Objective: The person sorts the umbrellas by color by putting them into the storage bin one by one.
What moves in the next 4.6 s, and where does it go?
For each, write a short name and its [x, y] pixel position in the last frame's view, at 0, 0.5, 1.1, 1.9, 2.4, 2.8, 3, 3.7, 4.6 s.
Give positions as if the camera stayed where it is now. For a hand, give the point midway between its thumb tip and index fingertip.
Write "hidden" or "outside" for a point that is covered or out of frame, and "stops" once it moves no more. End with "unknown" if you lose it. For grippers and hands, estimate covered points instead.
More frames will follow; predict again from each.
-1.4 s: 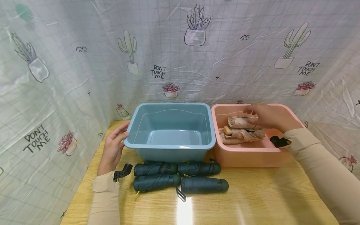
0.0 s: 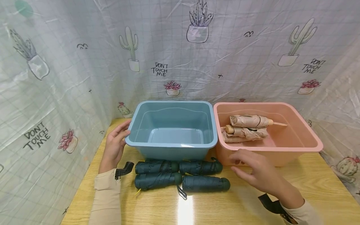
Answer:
dark green folded umbrella: [205, 184] [205, 184] [204, 184] [204, 184] [203, 184] [202, 185] [201, 186] [200, 182] [200, 150]
right hand: [229, 165] [215, 182] [209, 186] [207, 184] [207, 183] [206, 184] [206, 185] [207, 177] [209, 148]

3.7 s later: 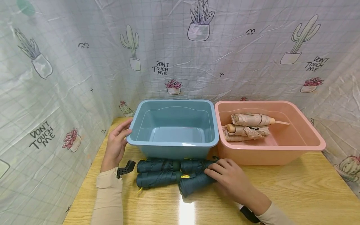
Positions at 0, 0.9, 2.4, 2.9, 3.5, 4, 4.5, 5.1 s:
dark green folded umbrella: [201, 181] [201, 150] [186, 111] [180, 111] [176, 116] [173, 121] [177, 125] [180, 126]
right hand: [208, 176] [210, 147] [191, 106] [184, 106] [181, 111] [177, 117] [181, 120] [185, 121]

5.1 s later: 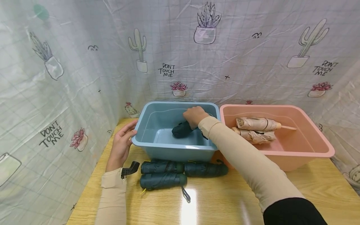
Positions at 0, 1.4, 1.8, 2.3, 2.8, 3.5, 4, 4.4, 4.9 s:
dark green folded umbrella: [185, 128] [192, 133] stops
right hand: [190, 123] [194, 117] [210, 132] [225, 153] [226, 167] [221, 170] [219, 173] stops

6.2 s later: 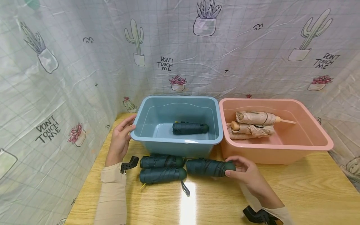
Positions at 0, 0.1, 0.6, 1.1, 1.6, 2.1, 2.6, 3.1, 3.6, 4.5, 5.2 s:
dark green folded umbrella: [210, 168] [211, 168] [209, 165] [206, 163] [199, 146] [199, 130] [198, 124] [191, 113] [186, 107] [175, 111] [174, 118]
right hand: [224, 167] [225, 168] [227, 165] [226, 159] [222, 141] [221, 126] [217, 117] [204, 104] [195, 99] [177, 104] [177, 109]

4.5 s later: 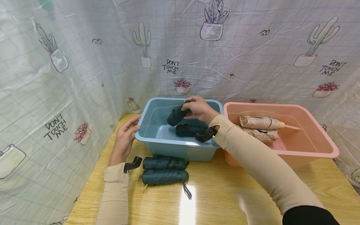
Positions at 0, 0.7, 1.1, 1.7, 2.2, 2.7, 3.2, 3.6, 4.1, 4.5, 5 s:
dark green folded umbrella: [180, 113] [178, 120] [178, 121] [177, 124] stops
right hand: [182, 106] [181, 111] [187, 109] [185, 109] [180, 126] [170, 162] [168, 172] [168, 174] [165, 179] stops

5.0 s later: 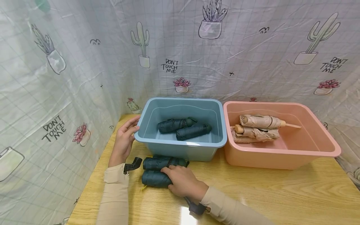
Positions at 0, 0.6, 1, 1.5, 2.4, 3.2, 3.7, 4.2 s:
dark green folded umbrella: [163, 179] [165, 182] [167, 184] [170, 180] [175, 171] [179, 156] [187, 137] [187, 117]
right hand: [163, 180] [166, 181] [168, 184] [171, 181] [175, 170] [180, 157] [188, 138] [190, 119]

